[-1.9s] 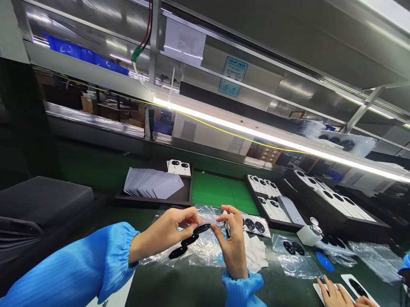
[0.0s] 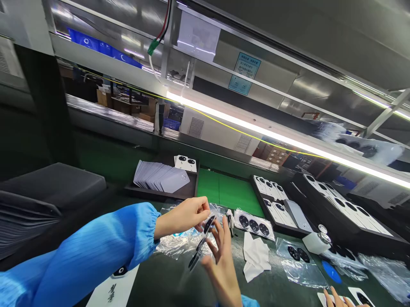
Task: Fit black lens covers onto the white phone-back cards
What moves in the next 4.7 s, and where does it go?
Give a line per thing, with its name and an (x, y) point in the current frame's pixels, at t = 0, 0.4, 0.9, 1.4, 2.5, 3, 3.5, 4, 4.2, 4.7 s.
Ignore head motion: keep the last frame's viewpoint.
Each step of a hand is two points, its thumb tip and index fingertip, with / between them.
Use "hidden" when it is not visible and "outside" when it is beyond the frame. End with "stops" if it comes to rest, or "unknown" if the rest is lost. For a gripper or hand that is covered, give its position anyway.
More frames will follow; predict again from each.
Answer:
clear sheet of black lens covers: (201, 244) (198, 253) (214, 223) (205, 236) (204, 229) stops
clear protective film: (201, 244) (199, 253) (215, 223) (205, 237) (203, 230) (203, 232) stops
black lens cover: hidden hidden hidden (218, 258) (208, 246) (208, 249) stops
left hand: (212, 213)/(205, 215) (205, 207)/(201, 212) (215, 215)/(218, 217) (206, 211)/(198, 212) (208, 205)/(208, 204) (222, 210)/(221, 209) (221, 212)/(219, 210) (220, 214)/(221, 211) (219, 212)/(220, 208) (205, 219)/(207, 216)
right hand: (211, 253)/(221, 216) (217, 233)/(206, 228) (197, 249)/(204, 223) (218, 239)/(217, 247) (221, 208)/(220, 210) (219, 208)/(218, 210) (220, 214)/(219, 216) (211, 230)/(205, 232) (211, 231)/(205, 232) (212, 222)/(209, 221)

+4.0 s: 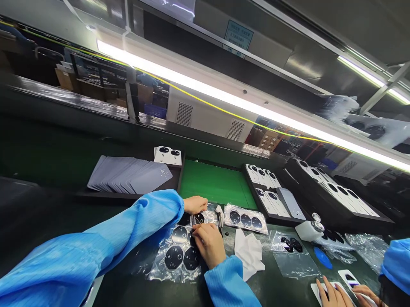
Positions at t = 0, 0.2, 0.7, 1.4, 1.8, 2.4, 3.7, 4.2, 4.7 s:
clear protective film: (186, 241) (186, 242) (186, 240) (185, 240) (185, 240) (183, 243) (171, 267) hidden hidden
left hand: (209, 211)/(209, 207) (206, 210)/(208, 205) (189, 220)/(192, 216) (187, 213)/(192, 208) (189, 206)/(192, 199) (187, 206)/(189, 199) (177, 231)/(199, 227) (192, 229)/(198, 225) outside
right hand: (196, 233)/(190, 236) (197, 234)/(189, 236) (197, 225)/(194, 223) (188, 224)/(182, 223) (182, 226)/(185, 220) (176, 226)/(179, 227) (170, 275)/(174, 279) unknown

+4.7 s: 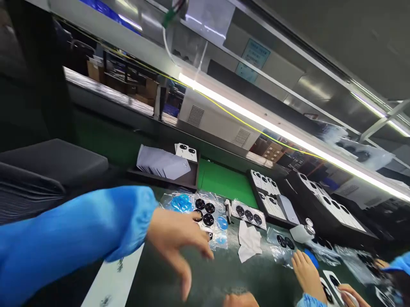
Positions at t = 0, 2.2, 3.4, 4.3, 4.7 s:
white phone-back card: (115, 278) (115, 278) (162, 267) (177, 265) (177, 266)
left hand: (187, 273)/(211, 251) (125, 223)/(135, 213) (166, 260)/(173, 238) (187, 246)/(185, 232) (184, 247)/(182, 231)

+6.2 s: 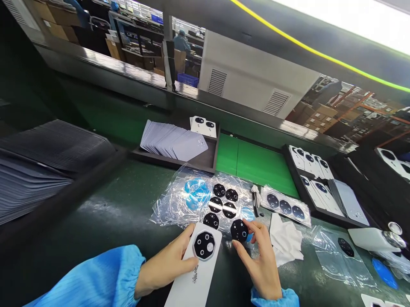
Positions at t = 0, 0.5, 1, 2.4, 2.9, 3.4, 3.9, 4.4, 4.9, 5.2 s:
black lens cover: (240, 230) (238, 230) (238, 230) (261, 237) (256, 235) (253, 233) (216, 254) (213, 252) stops
white phone-back card: (195, 275) (194, 274) (195, 275) hidden hidden (197, 277) (205, 278) stops
right hand: (239, 236)/(242, 219) (238, 237)/(241, 218) (238, 236)/(240, 219) (240, 243)/(244, 223) (238, 243)/(243, 223) (245, 240)/(246, 222) (218, 265)/(216, 242) (216, 261)/(214, 239) stops

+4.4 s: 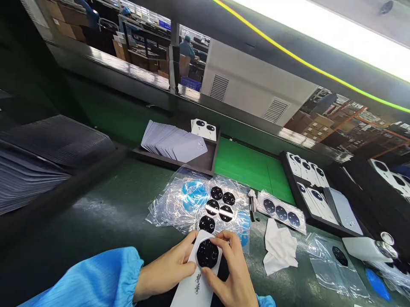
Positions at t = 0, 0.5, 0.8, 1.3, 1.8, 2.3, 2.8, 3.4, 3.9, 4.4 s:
white phone-back card: (197, 282) (197, 282) (197, 282) (197, 282) (196, 283) (195, 284) (192, 285) (189, 284) (191, 284) (190, 281)
left hand: (200, 272)/(213, 244) (198, 273)/(212, 244) (201, 273)/(211, 246) (202, 269)/(212, 243) (205, 245)/(208, 233) (206, 244)/(210, 235) (204, 248)/(207, 237) (201, 246)/(203, 249) (203, 244)/(204, 249) (207, 238)/(207, 241)
right hand: (210, 265)/(209, 242) (211, 264)/(209, 241) (210, 264)/(209, 242) (210, 265)/(208, 244) (203, 266)/(208, 244) (198, 271)/(208, 244) (196, 272)/(208, 244) (197, 263)/(208, 245) (206, 260)/(210, 238) (217, 244)/(211, 248)

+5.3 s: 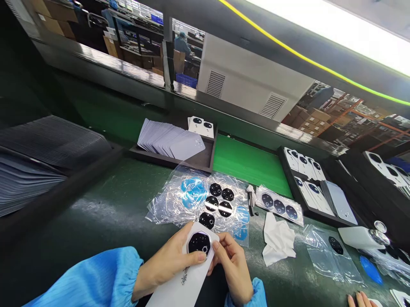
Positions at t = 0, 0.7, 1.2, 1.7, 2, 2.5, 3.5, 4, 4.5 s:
black lens cover: (199, 245) (205, 244) (205, 236) (204, 237) (206, 238) (205, 240) (200, 237) (204, 236) (204, 227)
white phone-back card: (184, 275) (191, 274) (194, 266) (192, 270) (199, 269) (198, 272) (184, 268) (195, 270) (204, 256)
left hand: (213, 251)/(207, 238) (208, 249)/(208, 231) (206, 234)/(206, 226) (204, 234)/(203, 218) (206, 235)/(207, 225) (206, 236)/(206, 221) (211, 249)/(209, 227) (208, 236)/(211, 235) (209, 237)/(210, 219)
right hand: (214, 238)/(211, 246) (216, 236)/(208, 242) (208, 242)/(200, 231) (214, 233)/(200, 237) (217, 234)/(203, 234) (215, 236)/(202, 239) (199, 249)/(195, 239) (210, 240)/(204, 240) (224, 236)/(224, 228)

